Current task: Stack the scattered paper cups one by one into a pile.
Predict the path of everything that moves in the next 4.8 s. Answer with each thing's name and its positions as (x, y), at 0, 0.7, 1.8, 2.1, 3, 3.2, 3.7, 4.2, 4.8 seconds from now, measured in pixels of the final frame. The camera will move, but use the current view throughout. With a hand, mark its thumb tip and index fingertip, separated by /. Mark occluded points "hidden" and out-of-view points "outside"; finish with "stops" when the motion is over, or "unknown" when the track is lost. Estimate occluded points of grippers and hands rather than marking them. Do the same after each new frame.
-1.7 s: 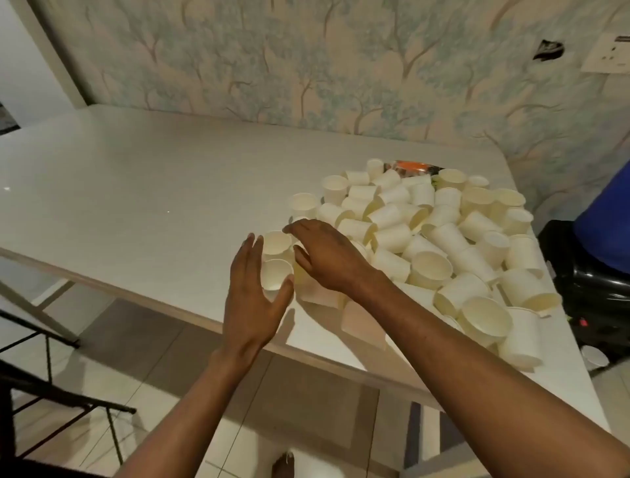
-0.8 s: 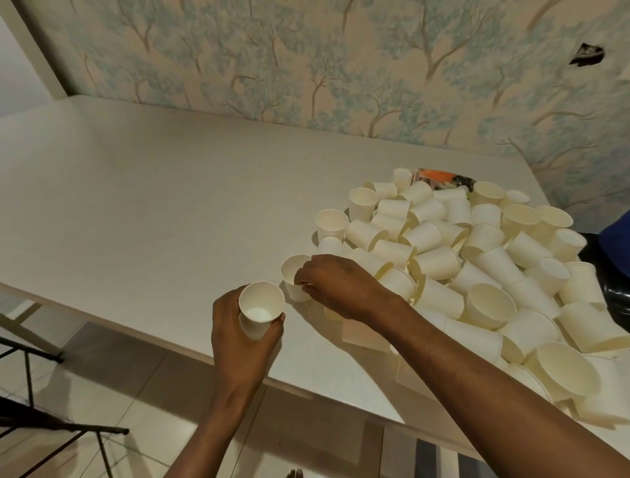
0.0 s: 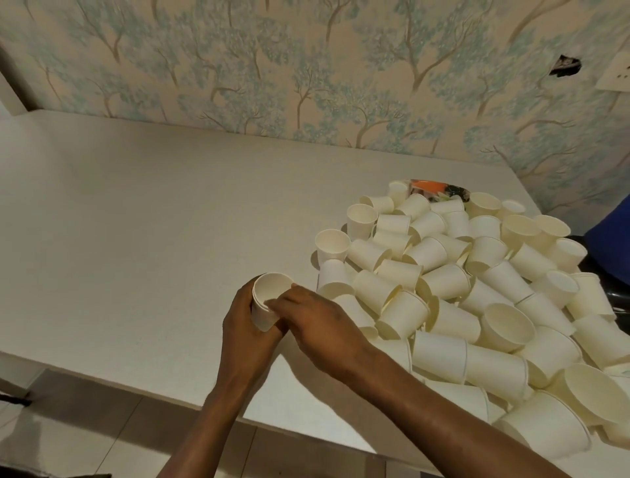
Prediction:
stack of white paper cups: (268, 307) (271, 283) (278, 287) (278, 286) (277, 290) (280, 286) (281, 287) (284, 289) (293, 294)
white paper cup: (335, 278) (335, 278) (335, 278) (318, 261) (278, 277) hidden hidden hidden hidden
white paper cup: (354, 313) (354, 313) (354, 313) (354, 313) (354, 313) (354, 313) (349, 326) (315, 251) hidden
left hand: (292, 313)/(270, 278) (291, 298)/(264, 266) (295, 304)/(273, 272) (295, 303)/(275, 271) (297, 303)/(278, 269) (299, 302)/(278, 268) (299, 304)/(278, 271) (301, 304)/(283, 269) (309, 317)/(294, 276)
right hand: (286, 316)/(267, 302) (322, 240)/(321, 234) (321, 282)/(315, 251) (311, 261)/(309, 242) (282, 260)/(280, 248) (303, 282)/(300, 250) (335, 335)/(316, 294) (320, 230)/(316, 231) (339, 309)/(344, 279)

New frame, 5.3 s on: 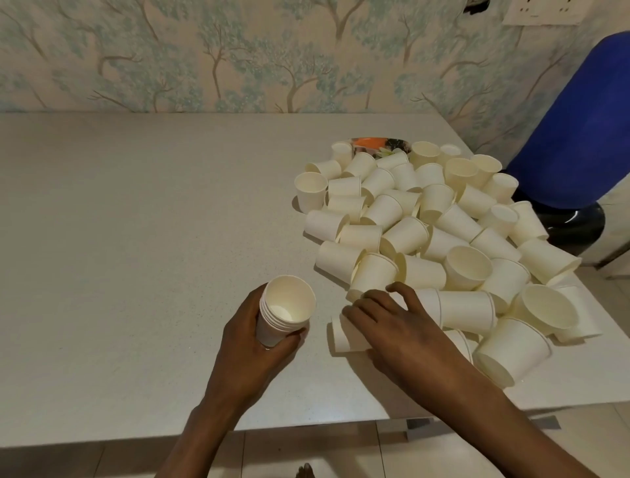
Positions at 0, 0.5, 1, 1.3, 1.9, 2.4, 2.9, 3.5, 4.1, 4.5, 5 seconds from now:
stack of white paper cups: (285, 310) (306, 344) (369, 365) (373, 378) (377, 372) (442, 373) (453, 367) (426, 355) (402, 335) (403, 337) (393, 336)
white paper cup: (458, 347) (458, 347) (458, 347) (444, 363) (419, 349) hidden hidden hidden hidden hidden hidden
white paper cup: (512, 352) (512, 352) (512, 352) (512, 352) (512, 352) (507, 351) (541, 361) hidden hidden hidden hidden
white paper cup: (467, 310) (467, 310) (467, 310) (467, 310) (467, 310) (467, 310) (467, 310) (467, 310) (445, 311) (426, 313) (431, 301)
left hand: (305, 333)/(282, 287) (331, 365)/(315, 311) (393, 395)/(365, 338) (396, 405)/(368, 346) (402, 395)/(380, 338) (460, 408)/(436, 346) (467, 399)/(448, 336) (436, 385)/(417, 326) (418, 367)/(399, 312) (415, 370)/(400, 313) (413, 365)/(393, 308)
right hand: (376, 362)/(351, 322) (339, 354)/(342, 292) (467, 368)/(484, 329) (465, 365)/(471, 338) (443, 395)/(434, 350) (542, 350)/(583, 346) (571, 375)/(609, 333) (517, 345)/(530, 312) (471, 332)/(465, 318) (442, 334)/(439, 317) (457, 340)/(441, 303)

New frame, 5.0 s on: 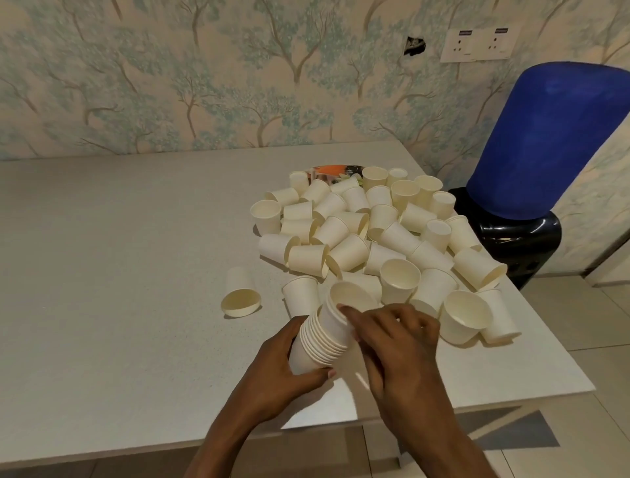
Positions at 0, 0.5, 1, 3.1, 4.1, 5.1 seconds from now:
stack of white paper cups: (318, 343) (261, 348) (224, 334) (214, 269) (209, 245) (207, 248)
white paper cup: (301, 296) (301, 296) (268, 272) hidden hidden hidden
white paper cup: (266, 217) (266, 217) (266, 217) (266, 217) (251, 215) hidden
left hand: (335, 368)/(319, 317) (270, 378)/(251, 328) (234, 363)/(217, 321) (217, 291)/(205, 260) (214, 262)/(202, 235) (215, 267)/(201, 240)
right hand: (362, 341)/(347, 308) (282, 291)/(289, 262) (271, 262)/(277, 239) (264, 262)/(271, 226) (224, 207)/(231, 186) unknown

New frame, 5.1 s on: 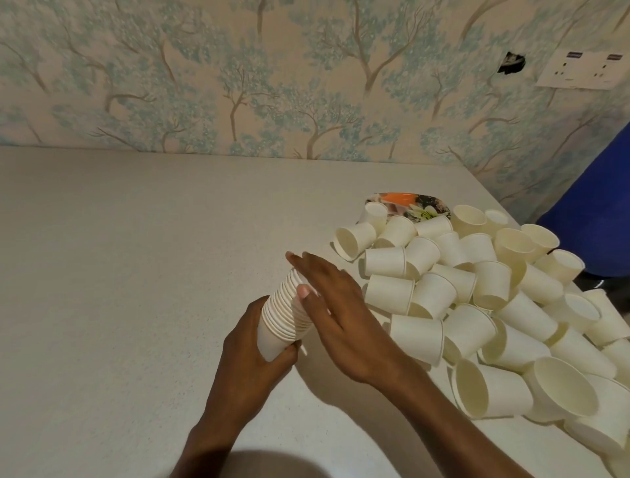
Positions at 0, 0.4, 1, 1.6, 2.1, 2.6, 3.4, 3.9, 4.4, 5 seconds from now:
stack of white paper cups: (285, 315) (296, 311) (303, 310) (344, 362) (342, 363) (349, 376) (357, 372) (454, 421) (487, 425) (481, 421)
white paper cup: (417, 338) (417, 338) (417, 338) (411, 339) (405, 340) (426, 353) hidden hidden hidden hidden
white paper cup: (354, 239) (343, 243) (342, 256) hidden hidden hidden hidden hidden hidden hidden
white paper cup: (492, 390) (492, 390) (492, 390) (492, 390) (492, 390) (492, 390) (468, 393) (514, 382) hidden hidden
white paper cup: (559, 390) (559, 390) (559, 390) (559, 390) (559, 390) (559, 390) (559, 390) (559, 390) (543, 383) (589, 389)
left hand: (298, 346)/(277, 302) (288, 334)/(264, 298) (270, 340)/(257, 323) (347, 410)/(328, 365) (351, 411)/(321, 360) (357, 414)/(330, 356) (355, 416)/(336, 362) (453, 469)/(432, 398) outside/(456, 415) (479, 477)/(446, 410)

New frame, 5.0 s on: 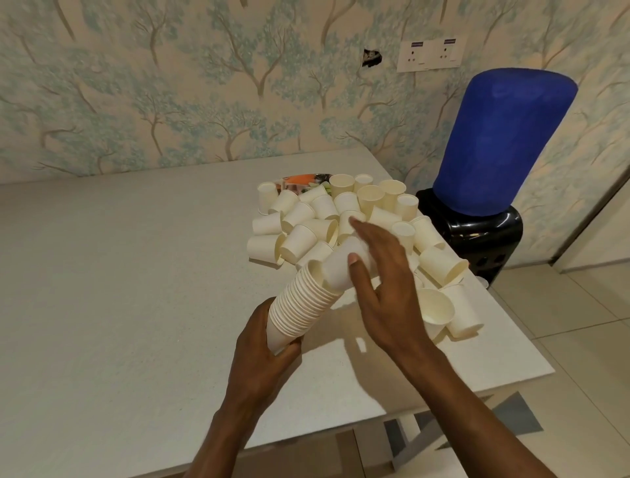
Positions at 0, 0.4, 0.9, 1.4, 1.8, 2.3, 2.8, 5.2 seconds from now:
stack of white paper cups: (301, 306) (303, 307) (305, 306) (299, 311) (308, 307) (309, 309) (302, 310) (276, 283)
white paper cup: (346, 264) (330, 275) hidden hidden hidden hidden hidden hidden
white paper cup: (435, 311) (435, 311) (424, 302) (332, 271) hidden hidden hidden hidden
white paper cup: (399, 293) (399, 293) (399, 293) (399, 293) (388, 289) (373, 302) (333, 277) hidden
left hand: (298, 341)/(277, 303) (299, 341)/(279, 304) (300, 340)/(282, 302) (299, 344)/(279, 305) (297, 343)/(277, 306) (297, 344)/(276, 309) (300, 343)/(282, 302) (265, 318)/(248, 280)
right hand: (352, 258)/(352, 225) (337, 291)/(339, 251) (406, 308)/(417, 277) (320, 281)/(323, 248) (378, 274)/(400, 253) (361, 290)/(379, 270) (331, 290)/(331, 260) unknown

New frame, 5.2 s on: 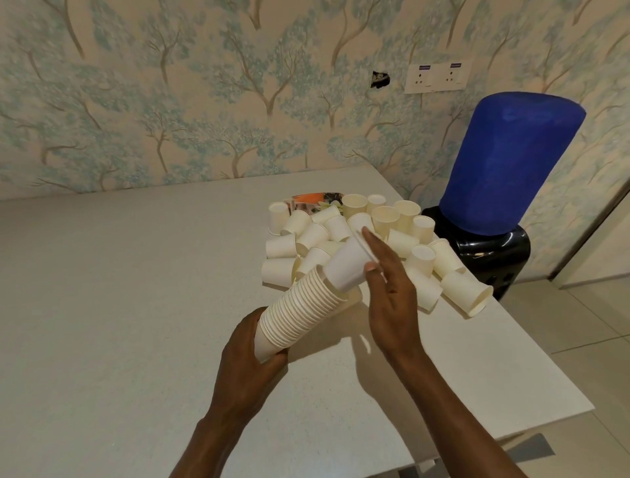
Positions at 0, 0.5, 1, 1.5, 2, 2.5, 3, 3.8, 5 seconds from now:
stack of white paper cups: (298, 312) (293, 309) (298, 311) (300, 313) (325, 306) (356, 299) (355, 296) (359, 294) (335, 283)
white paper cup: (346, 291) (346, 291) (342, 301) (352, 299) (341, 275) hidden hidden hidden hidden
white paper cup: (423, 291) (423, 291) (423, 291) (423, 291) (423, 291) (414, 283) (441, 262) hidden hidden
white paper cup: (387, 268) (387, 268) (387, 268) (387, 268) (387, 268) (403, 269) (423, 271) hidden hidden
white paper cup: (467, 293) (467, 293) (467, 293) (467, 293) (467, 293) (467, 293) (462, 289) (455, 282) hidden
left hand: (286, 351)/(268, 310) (285, 352)/(267, 310) (245, 352)/(230, 339) (254, 347)/(241, 326) unknown

